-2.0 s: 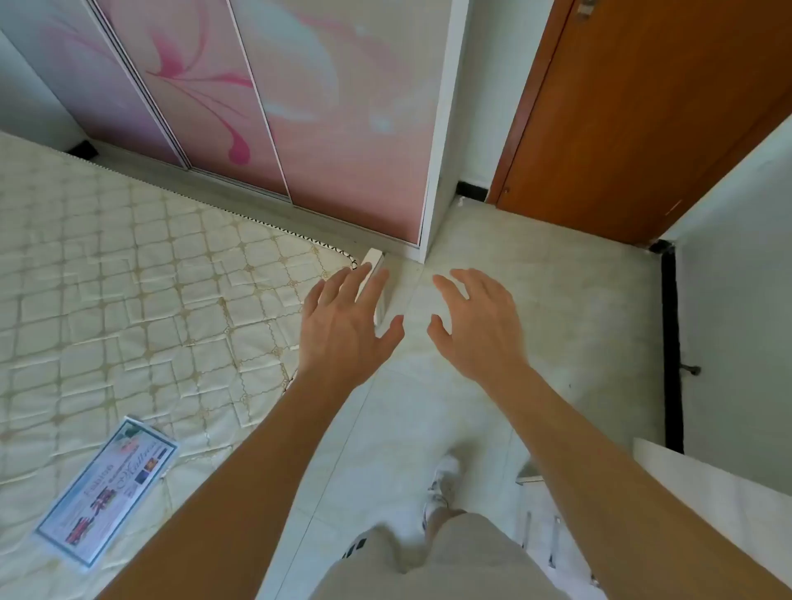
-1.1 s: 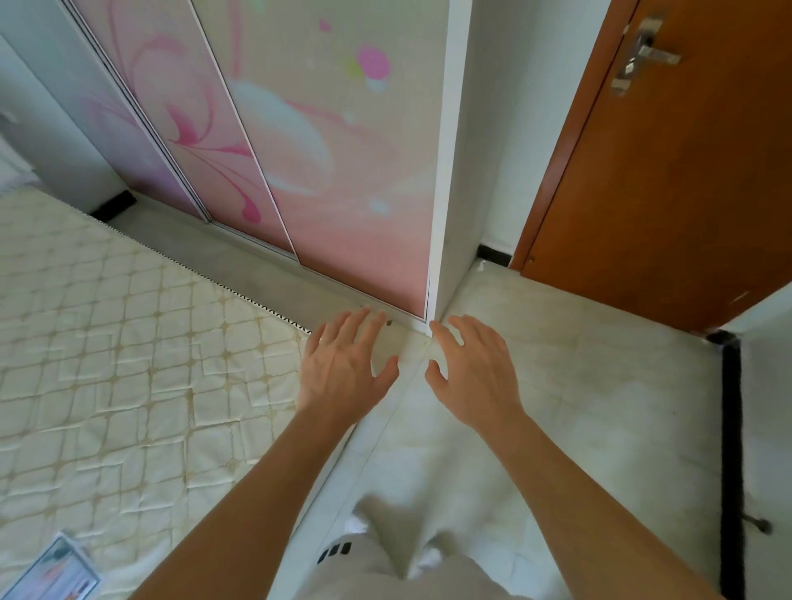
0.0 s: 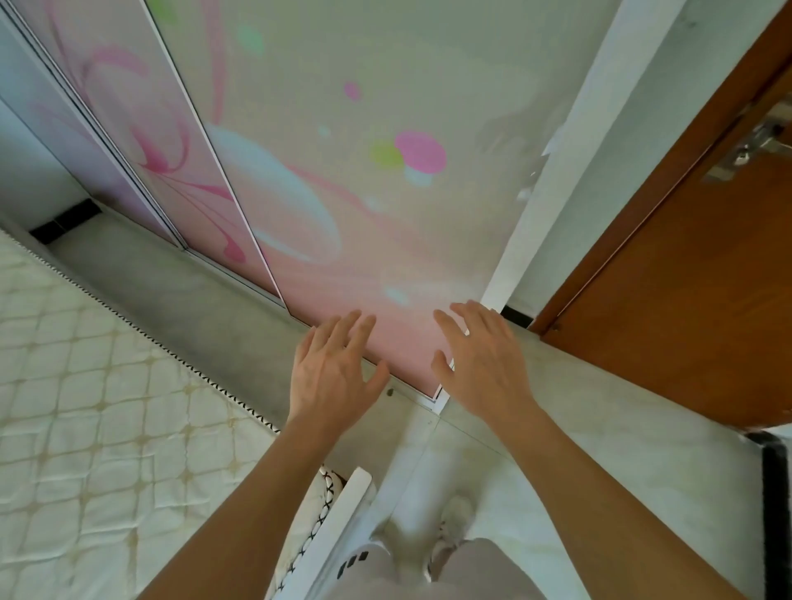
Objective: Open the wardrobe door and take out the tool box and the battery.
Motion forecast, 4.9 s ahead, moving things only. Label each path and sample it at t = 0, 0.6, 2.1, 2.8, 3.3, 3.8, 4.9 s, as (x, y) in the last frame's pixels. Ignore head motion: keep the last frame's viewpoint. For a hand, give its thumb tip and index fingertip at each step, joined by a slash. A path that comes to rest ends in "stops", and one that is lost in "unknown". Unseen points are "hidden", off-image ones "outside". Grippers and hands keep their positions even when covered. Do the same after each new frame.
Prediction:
pink floral sliding wardrobe door: (377, 161) (377, 161) outside outside outside outside (239, 281)
left hand: (380, 363)/(366, 323) (391, 225)/(373, 182) (399, 90)/(347, 13) (401, 67)/outside (311, 51)/outside (225, 12)/outside (265, 96)/(254, 61)
right hand: (449, 351)/(449, 318) (444, 170)/(424, 135) outside outside outside outside (304, 62)/(301, 23)

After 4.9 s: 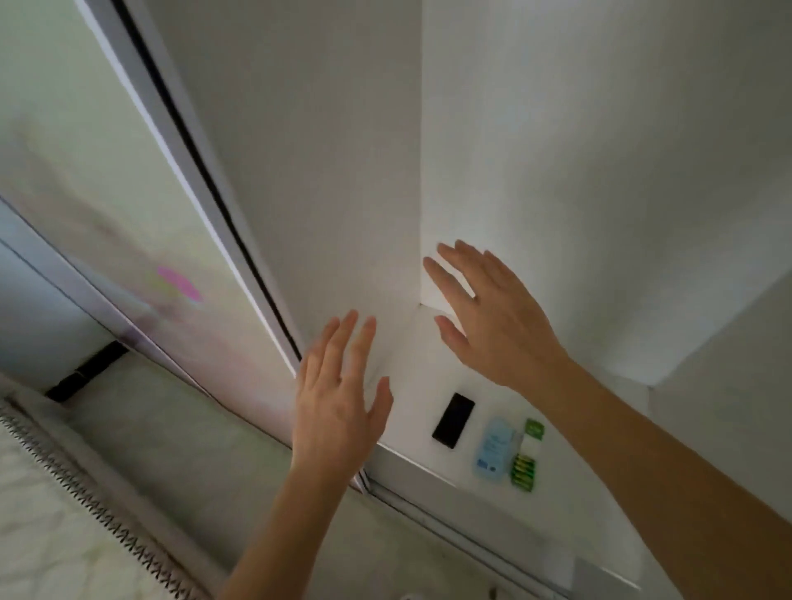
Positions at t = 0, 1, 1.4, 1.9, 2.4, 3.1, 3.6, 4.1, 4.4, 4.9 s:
black tool box sleeve: (453, 421) (453, 421) (453, 421) (457, 419) (482, 430) (494, 444) (499, 449) stops
light blue cardboard box: (496, 449) (496, 449) (496, 449) (496, 449) (496, 449) (509, 449) (514, 454) stops
left hand: (385, 375)/(364, 323) (482, 441)/(472, 418) (458, 435)/(443, 415) (468, 428)/(448, 407) (485, 430)/(478, 422) (505, 454)/(485, 437) (513, 458)/(490, 442) (518, 460)/(498, 444) stops
right hand: (443, 313)/(436, 259) (553, 480)/(563, 459) (525, 476)/(537, 468) (526, 469)/(541, 469) (528, 463)/(537, 472) (526, 458)/(540, 472) (526, 460)/(538, 473) (526, 462)/(535, 474) (534, 455)/(536, 470) (529, 453)/(532, 467)

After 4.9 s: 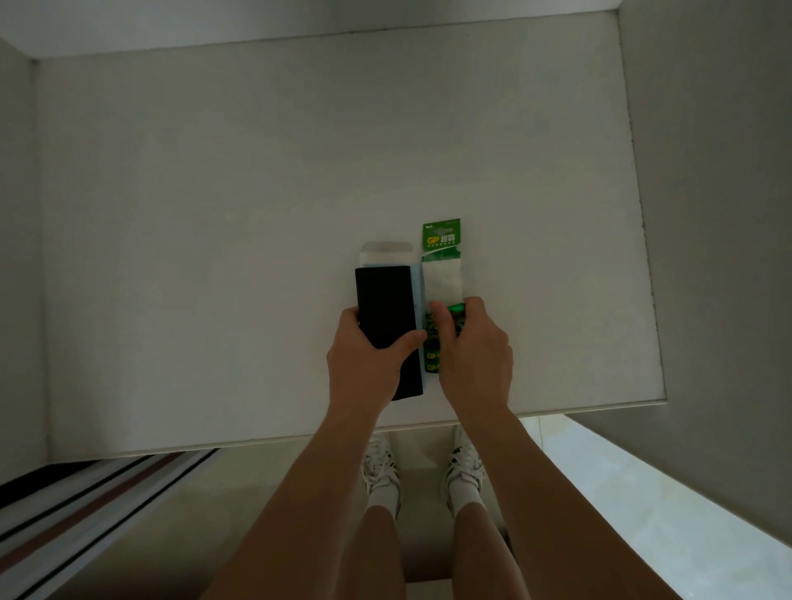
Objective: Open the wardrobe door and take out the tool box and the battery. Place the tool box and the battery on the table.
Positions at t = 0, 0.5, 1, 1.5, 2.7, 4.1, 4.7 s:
light blue cardboard box: (418, 315) (420, 311) (601, 429) hidden hidden hidden hidden
green battery pack: (443, 294) (475, 295) (735, 326) hidden hidden hidden hidden
left hand: (423, 328)/(379, 308) (403, 312)/(390, 297) (557, 433)/(461, 323) unknown
right hand: (436, 302)/(450, 319) (476, 302)/(473, 322) outside/(749, 437) unknown

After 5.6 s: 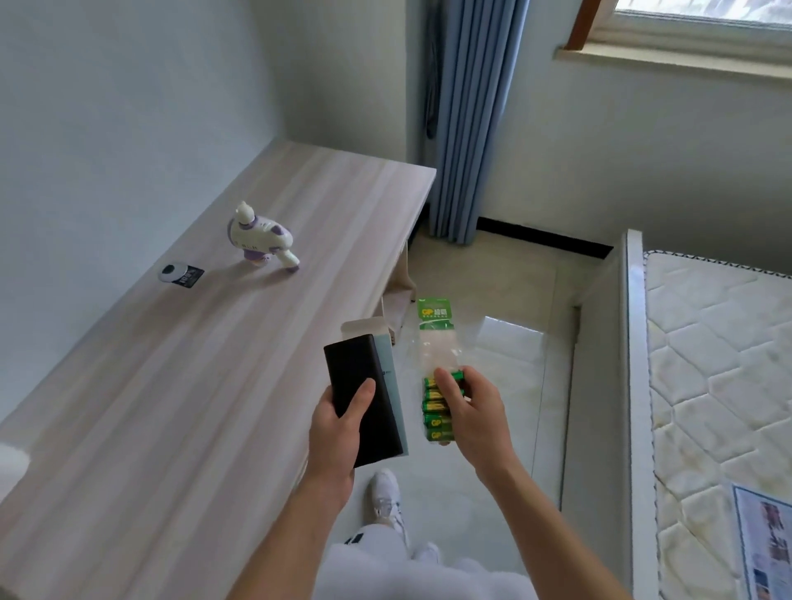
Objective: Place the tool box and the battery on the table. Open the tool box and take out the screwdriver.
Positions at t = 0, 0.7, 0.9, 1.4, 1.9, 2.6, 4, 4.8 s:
black tool box sleeve: (364, 400) (326, 252) (302, 252) (254, 313) (238, 350) (254, 372) (233, 372) (232, 279)
light blue cardboard box: (391, 387) (348, 265) (323, 265) (266, 322) (257, 354) (272, 373) (303, 386) (303, 386)
green battery pack: (439, 370) (364, 189) (328, 181) (266, 225) (238, 276) (247, 318) (200, 317) (200, 317)
left hand: (373, 383)/(369, 374) (331, 238)/(326, 238) (304, 236)/(298, 239) (252, 305)/(244, 306) (238, 342)/(228, 350) (253, 364)/(240, 382) (228, 366)/(226, 375) (208, 278)/(226, 285)
right hand: (439, 373)/(439, 391) (373, 225)/(379, 243) (341, 222)/(350, 235) (278, 256)/(295, 264) (257, 298)/(269, 305) (266, 336)/(283, 335) (254, 306)/(259, 307) (208, 261)/(232, 278)

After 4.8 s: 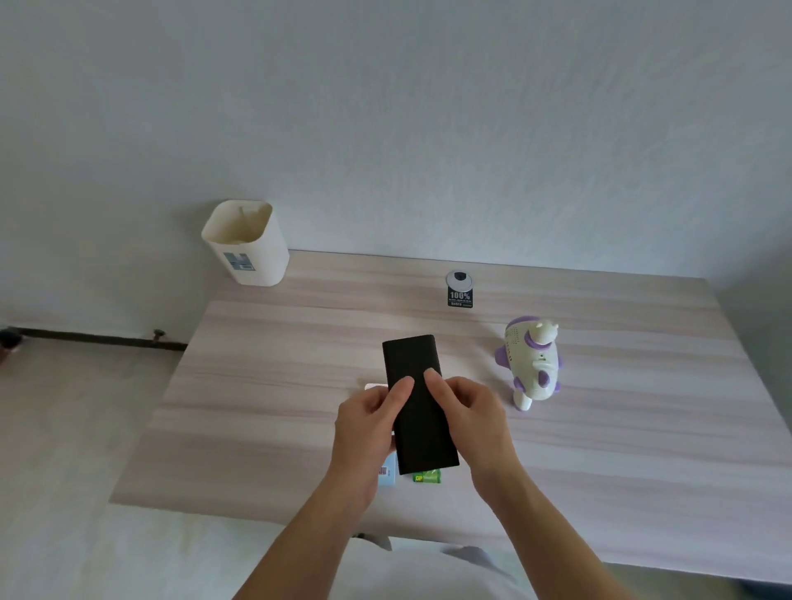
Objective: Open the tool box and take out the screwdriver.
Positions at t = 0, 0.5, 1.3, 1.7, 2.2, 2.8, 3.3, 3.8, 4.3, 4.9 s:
black tool box sleeve: (420, 405) (433, 426) (344, 402) (291, 388) (297, 393) (305, 376) (313, 390) (336, 368) (327, 357) (308, 332)
black screwdriver bit tray: hidden (416, 351) (333, 326) (298, 312) (312, 310) (286, 298) (284, 318) (247, 349) (255, 362) (270, 345)
slim silver screwdriver: hidden hidden (318, 336) (283, 318) (297, 315) (274, 307) (269, 327) (228, 342) (240, 356) (257, 335)
left hand: (408, 380)/(414, 396) (419, 399)/(428, 402) (330, 357)/(343, 380) (289, 351)/(298, 351) (301, 343)/(310, 336) (288, 319)/(298, 316) (293, 332)/(295, 333) (250, 349)/(250, 343) (256, 365)/(259, 355) (266, 345)/(274, 336)
right hand: (425, 371)/(422, 402) (435, 396)/(427, 397) (342, 356)/(341, 362) (295, 349)/(298, 347) (311, 342)/(312, 332) (291, 378)/(312, 371) (296, 392)/(318, 391) (339, 362)/(344, 361) (325, 356)/(339, 356) (318, 328)/(315, 331)

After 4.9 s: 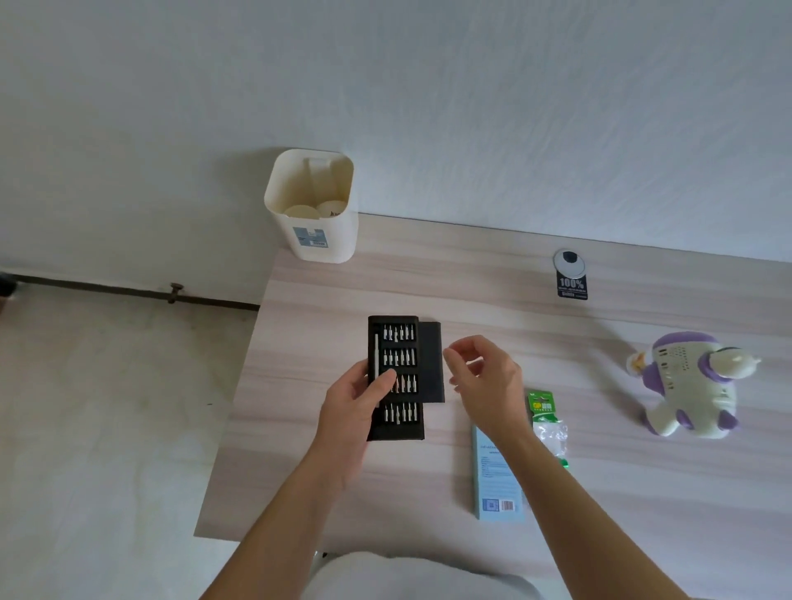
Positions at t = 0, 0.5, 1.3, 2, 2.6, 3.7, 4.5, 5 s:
black screwdriver bit tray: (395, 377) (510, 390) (552, 411) (539, 411) (532, 377) (591, 394) (557, 394) (558, 395)
slim silver screwdriver: (376, 364) (489, 369) (533, 386) (523, 384) hidden (523, 399) (511, 382) (512, 383)
left hand: (392, 379)/(397, 365) (507, 390)/(514, 369) (538, 396)/(561, 386) (531, 395)/(548, 387) (516, 366)/(539, 359) (539, 361)/(556, 367) (555, 392)/(561, 377) (559, 393)/(564, 375)
right hand: (450, 352)/(447, 357) (544, 376)/(531, 364) (561, 382)/(554, 345) (539, 374)/(527, 359) (527, 391)/(538, 363) (602, 396)/(590, 373) (585, 378)/(573, 357) (580, 379)/(573, 363)

